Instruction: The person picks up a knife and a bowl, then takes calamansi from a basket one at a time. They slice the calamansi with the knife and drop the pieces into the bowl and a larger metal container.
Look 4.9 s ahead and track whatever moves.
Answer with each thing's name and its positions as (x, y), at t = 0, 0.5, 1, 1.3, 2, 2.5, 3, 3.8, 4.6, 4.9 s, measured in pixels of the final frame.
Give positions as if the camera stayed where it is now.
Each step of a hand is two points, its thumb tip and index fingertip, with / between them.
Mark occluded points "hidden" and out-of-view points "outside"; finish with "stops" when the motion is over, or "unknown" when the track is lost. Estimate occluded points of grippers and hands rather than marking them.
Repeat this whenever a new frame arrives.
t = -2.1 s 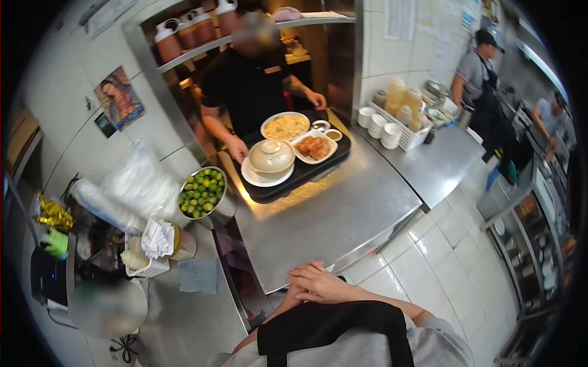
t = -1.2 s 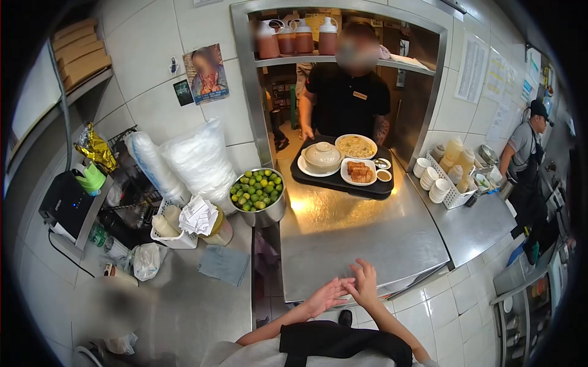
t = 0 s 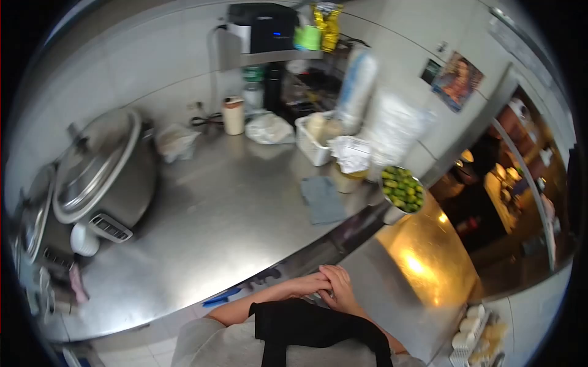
left hand: (333, 285)/(340, 284) (259, 328)/(238, 305) outside outside outside outside unknown
right hand: (321, 283)/(322, 267) (235, 315)/(224, 296) outside outside (136, 359)/(133, 351) unknown

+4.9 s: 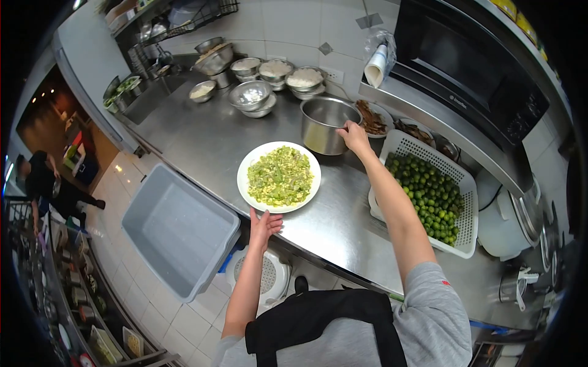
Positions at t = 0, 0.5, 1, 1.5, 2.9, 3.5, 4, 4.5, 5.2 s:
white plate of chopped green vegetables: (279, 177) (302, 144) (307, 132) stops
large steel container: (329, 125) (328, 223) (328, 191) (330, 186) stops
left hand: (267, 209)/(257, 204) (290, 164)/(283, 158) (246, 218)/(249, 211) (260, 319)/(255, 312) unknown
right hand: (338, 129)/(346, 127) (368, 241)/(370, 233) (355, 221)/(362, 204) (322, 279)/(324, 278) unknown

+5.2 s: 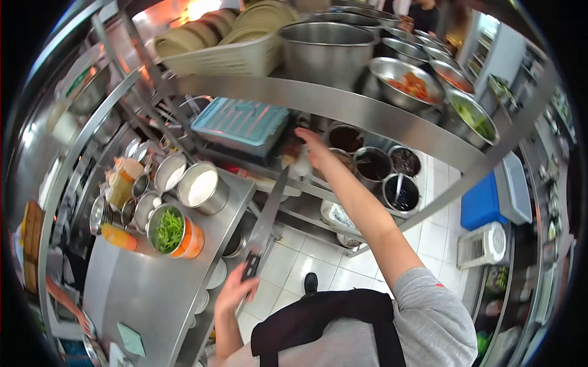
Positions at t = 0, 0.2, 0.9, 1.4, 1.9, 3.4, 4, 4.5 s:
long black-handled knife: (266, 220) (276, 274) (472, 328) (518, 318) hidden hidden hidden hidden
left hand: (259, 279)/(257, 267) (267, 325)/(262, 314) (459, 338)/(455, 335) (496, 294)/(493, 288) (506, 279)/(504, 275) (472, 245)/(470, 247) (460, 234)/(457, 236) (476, 170)/(471, 174)
right hand: (297, 129)/(297, 128) (335, 180)/(331, 167) (459, 329)/(451, 331) (507, 324)/(506, 325) unknown

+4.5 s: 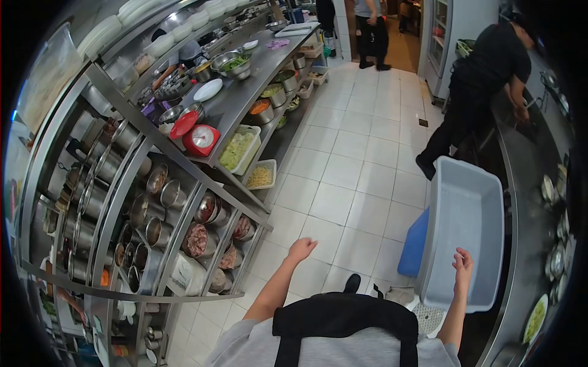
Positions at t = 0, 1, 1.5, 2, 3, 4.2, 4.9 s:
small steel bowl: hidden hidden hidden (537, 59) hidden (495, 54) (362, 69)
left hand: (315, 242)/(308, 246) (332, 153)/(328, 159) (342, 158)/(336, 160) (388, 126)/(384, 128) (425, 127)/(421, 128) (413, 114)/(412, 118) (389, 192)/(391, 192)
right hand: (455, 255)/(457, 248) (434, 185)/(437, 182) (467, 165)/(469, 165) (488, 86)/(490, 85) unknown

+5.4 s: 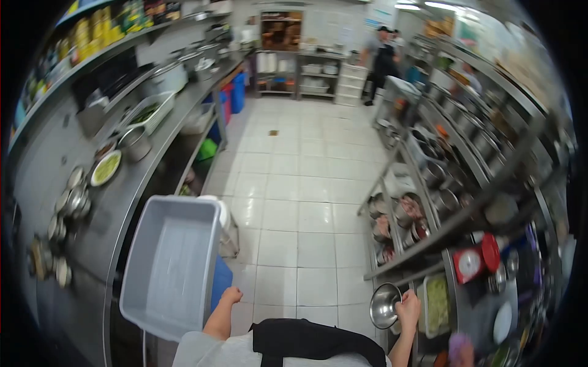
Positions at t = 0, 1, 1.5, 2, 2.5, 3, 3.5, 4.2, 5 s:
long black-handled knife: hidden (147, 111) (147, 111) (147, 111) (147, 111) (148, 111) (152, 96) (161, 99) (158, 108)
small steel bowl: (386, 306) (294, 146) (276, 119) (183, 106) (173, 113) stops
left hand: (241, 291)/(239, 292) (253, 197)/(253, 201) (224, 198)/(226, 201) (210, 195)/(209, 198) (174, 130)/(174, 132) (166, 113)/(165, 114) (162, 103)/(161, 103) (154, 111)/(153, 109) (168, 103)/(164, 103)
right hand: (402, 301)/(405, 298) (365, 219)/(370, 218) (280, 119)/(282, 118) (191, 100)/(193, 98) (179, 99)/(182, 100) (162, 105)/(154, 104) (166, 90)/(156, 88) (179, 95)/(171, 97) (172, 98)/(165, 100)

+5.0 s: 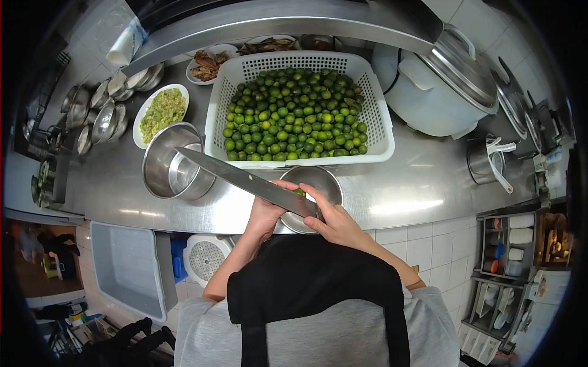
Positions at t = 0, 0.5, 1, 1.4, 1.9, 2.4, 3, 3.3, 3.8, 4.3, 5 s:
long black-handled knife: (257, 186) (288, 142) (267, 169) (282, 162) (257, 184) (273, 175) (304, 166) (335, 170) (363, 179) (352, 166) (274, 153)
left hand: (297, 199)/(295, 184) (302, 190)/(299, 180) (304, 199)/(298, 181) (296, 193)/(292, 180) (295, 193)/(294, 183) (296, 191)/(291, 178) (188, 162)/(184, 155) (328, 120)/(335, 113) (344, 124)/(349, 120) (336, 119)/(340, 116) (289, 173)/(300, 161)
right hand: (304, 216)/(306, 182) (318, 196)/(308, 181) (310, 208)/(310, 180) (321, 206)/(318, 184) (308, 216)/(311, 180) (320, 213)/(326, 181) (345, 212)/(347, 184) (372, 227)/(372, 200) (391, 240)/(387, 213) (376, 224)/(379, 197) (324, 201)/(319, 170)

